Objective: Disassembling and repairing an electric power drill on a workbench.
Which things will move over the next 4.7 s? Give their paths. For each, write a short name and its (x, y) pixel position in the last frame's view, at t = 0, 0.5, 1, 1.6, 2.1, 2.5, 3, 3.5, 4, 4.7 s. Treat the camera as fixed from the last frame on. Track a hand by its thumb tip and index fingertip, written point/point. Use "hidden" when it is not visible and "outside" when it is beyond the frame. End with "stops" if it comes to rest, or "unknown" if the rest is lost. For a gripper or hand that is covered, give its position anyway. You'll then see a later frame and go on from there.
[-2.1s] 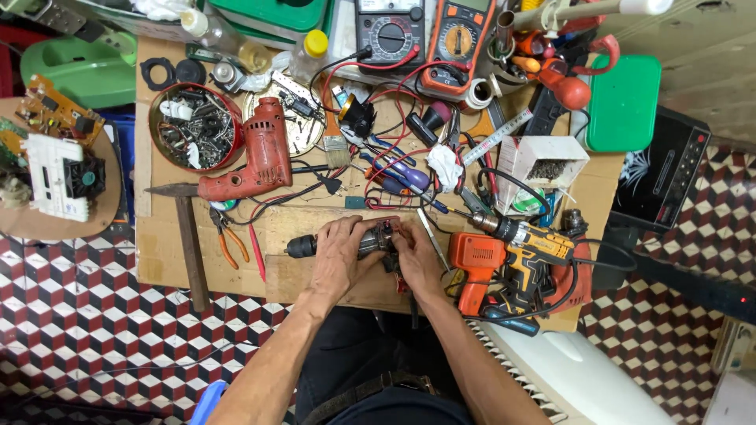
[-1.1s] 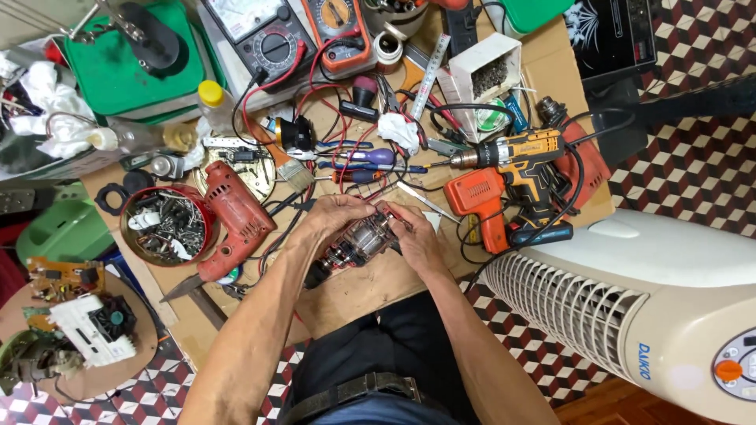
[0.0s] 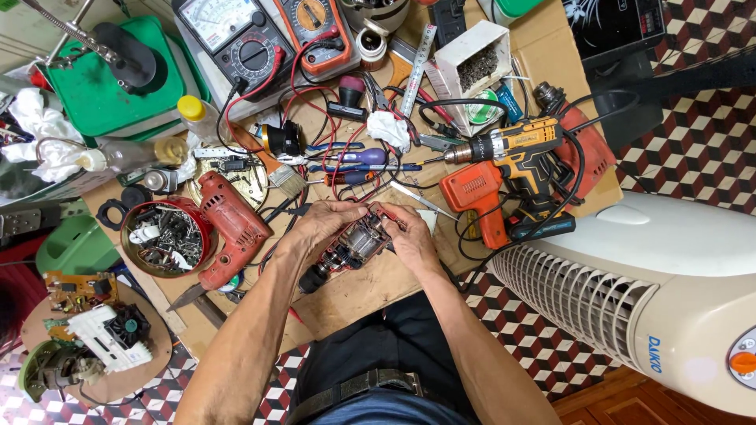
right hand: (385, 223)/(382, 205) (384, 222)/(381, 205) (383, 222)/(381, 206) (384, 221)/(381, 206) (384, 220)/(381, 204) (382, 220)/(380, 203) (382, 220)/(381, 204) (407, 217)/(408, 205) (423, 204)/(430, 200) (422, 205)/(429, 206)

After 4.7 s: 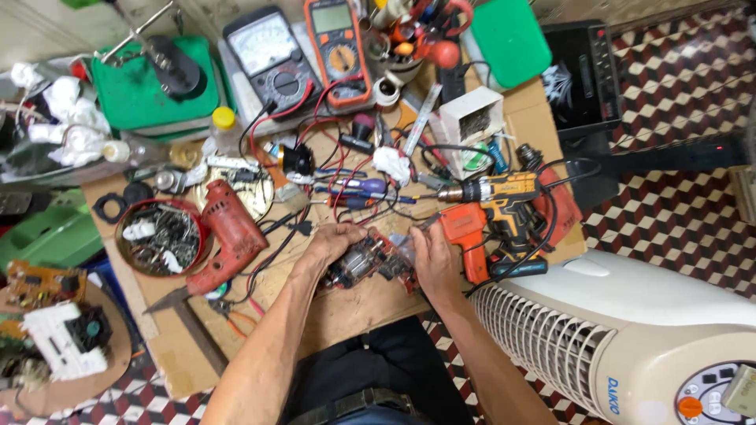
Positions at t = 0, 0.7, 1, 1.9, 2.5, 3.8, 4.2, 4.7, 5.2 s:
metal tweezers: (425, 223) (412, 232) (399, 234) (392, 258) (391, 260) hidden hidden (383, 255) (421, 225)
right hand: (415, 232)/(422, 233) (396, 240)/(399, 236) (386, 242)/(384, 239) (380, 256)/(382, 248) (380, 258)/(381, 250) (379, 246)/(385, 243) (374, 246)/(382, 242) (373, 254)/(375, 246) (412, 226)/(414, 227)

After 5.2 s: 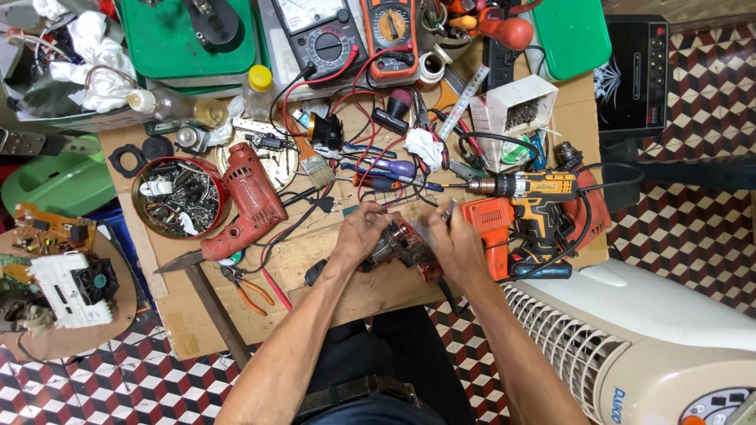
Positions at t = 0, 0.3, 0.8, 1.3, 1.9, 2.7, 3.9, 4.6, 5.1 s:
metal tweezers: (446, 215) (422, 216) (411, 212) (411, 209) (405, 203) (404, 203) (442, 206) stops
left hand: (391, 217)/(385, 215) (385, 217)/(381, 212) (394, 261)/(384, 210) (390, 257)/(383, 211) (390, 258)/(384, 213) (390, 258)/(384, 211) (375, 267)/(366, 220) (383, 266)/(372, 214) (386, 262)/(383, 220)
right hand: (436, 214)/(437, 215) (419, 226)/(423, 225) (407, 228)/(411, 218) (404, 224)/(405, 220) (390, 220)/(397, 219) (390, 221)/(397, 221) (446, 291)/(458, 269) (447, 286)/(448, 266) (469, 284)/(468, 263)

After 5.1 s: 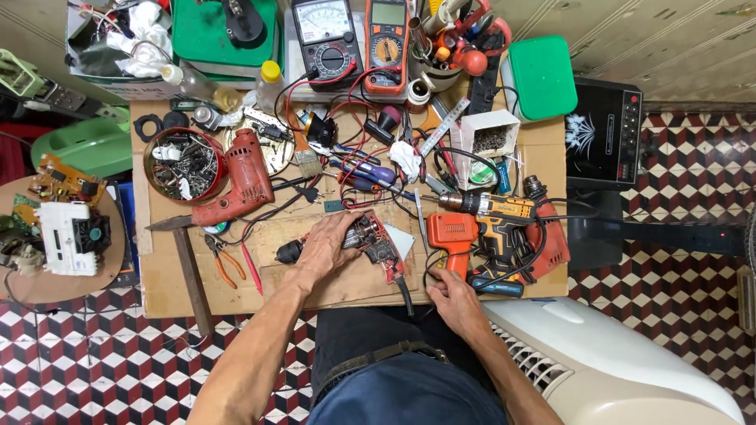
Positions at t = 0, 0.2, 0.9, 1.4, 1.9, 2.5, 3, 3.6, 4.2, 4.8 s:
red drill casing half: (246, 183) (246, 183) (246, 183) (246, 183) (247, 183) (329, 246) (375, 261) (431, 217) (421, 223) (428, 218)
left hand: (357, 253)/(360, 214) (361, 254)/(363, 214) (349, 259)/(351, 214) (227, 224)/(202, 194) (236, 228)/(220, 206) (359, 273)/(352, 269) (405, 299)/(398, 294) (356, 308)/(344, 293) (336, 282)/(328, 273) (323, 286)/(317, 276)
right hand: (430, 288)/(433, 270) (432, 288)/(436, 271) (424, 281)/(428, 264) (405, 264)/(411, 244) (403, 271)/(409, 251) (331, 264)/(363, 224) (393, 295)/(401, 249) (428, 255)/(428, 243) (424, 265)/(429, 247) (428, 256)/(436, 240)

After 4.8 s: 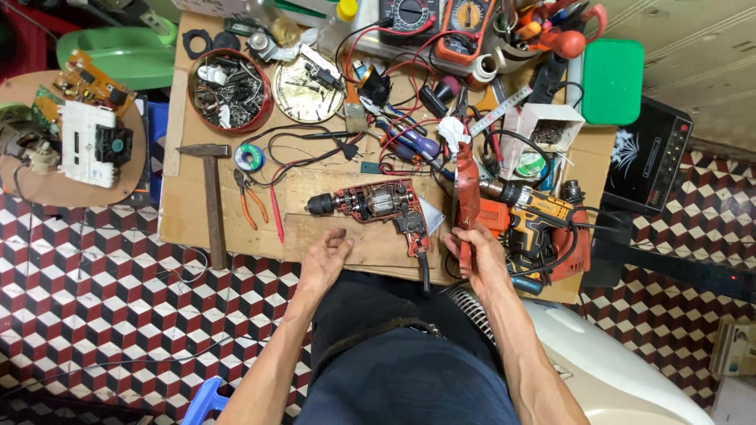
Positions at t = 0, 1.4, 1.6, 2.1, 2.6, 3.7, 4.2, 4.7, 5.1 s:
red drill casing half: (465, 197) (389, 193) (388, 196) (397, 192) (390, 201) (383, 209) (368, 253) (335, 233) (337, 236)
left hand: (350, 242)/(342, 232) (359, 227)/(339, 170) (361, 225)/(345, 177) (349, 203)/(324, 184) (354, 217)/(358, 208) (333, 222)/(341, 217) (323, 247)/(340, 247) (303, 196)/(326, 194) (313, 191)/(340, 195)
right hand: (465, 233)/(471, 221) (409, 222)/(428, 185) (407, 225)/(426, 188) (413, 226)/(438, 189) (411, 232)/(436, 194) (415, 226)/(417, 203) (401, 265)/(396, 248) (370, 271)/(364, 255) (367, 265)/(363, 259)

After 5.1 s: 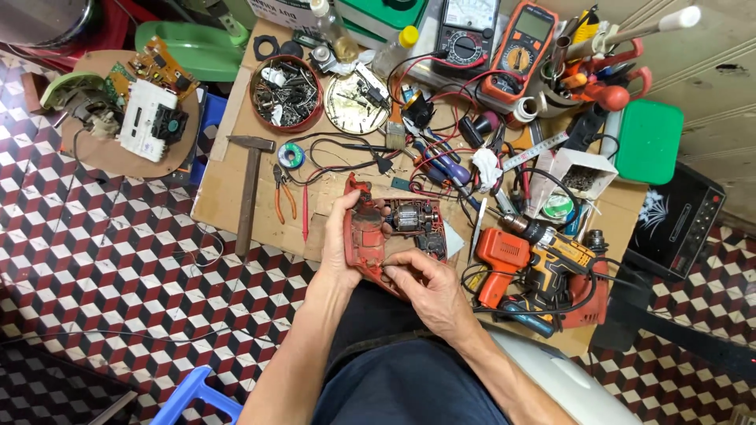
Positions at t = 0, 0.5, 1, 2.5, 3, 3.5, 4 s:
red drill casing half: (367, 238) (369, 236) (372, 226) (419, 214) stops
left hand: (353, 193)/(376, 202) (361, 196)/(370, 182) (363, 186)/(374, 183) (380, 202)/(378, 214) (375, 216)/(376, 226) (375, 216)/(376, 228) (386, 241)/(384, 193)
right hand: (392, 271)/(388, 265) (396, 269)/(395, 271) (420, 251)/(409, 271) (453, 224)/(455, 212) (430, 237)/(451, 215) (426, 247)/(451, 215) (427, 247)/(450, 216)

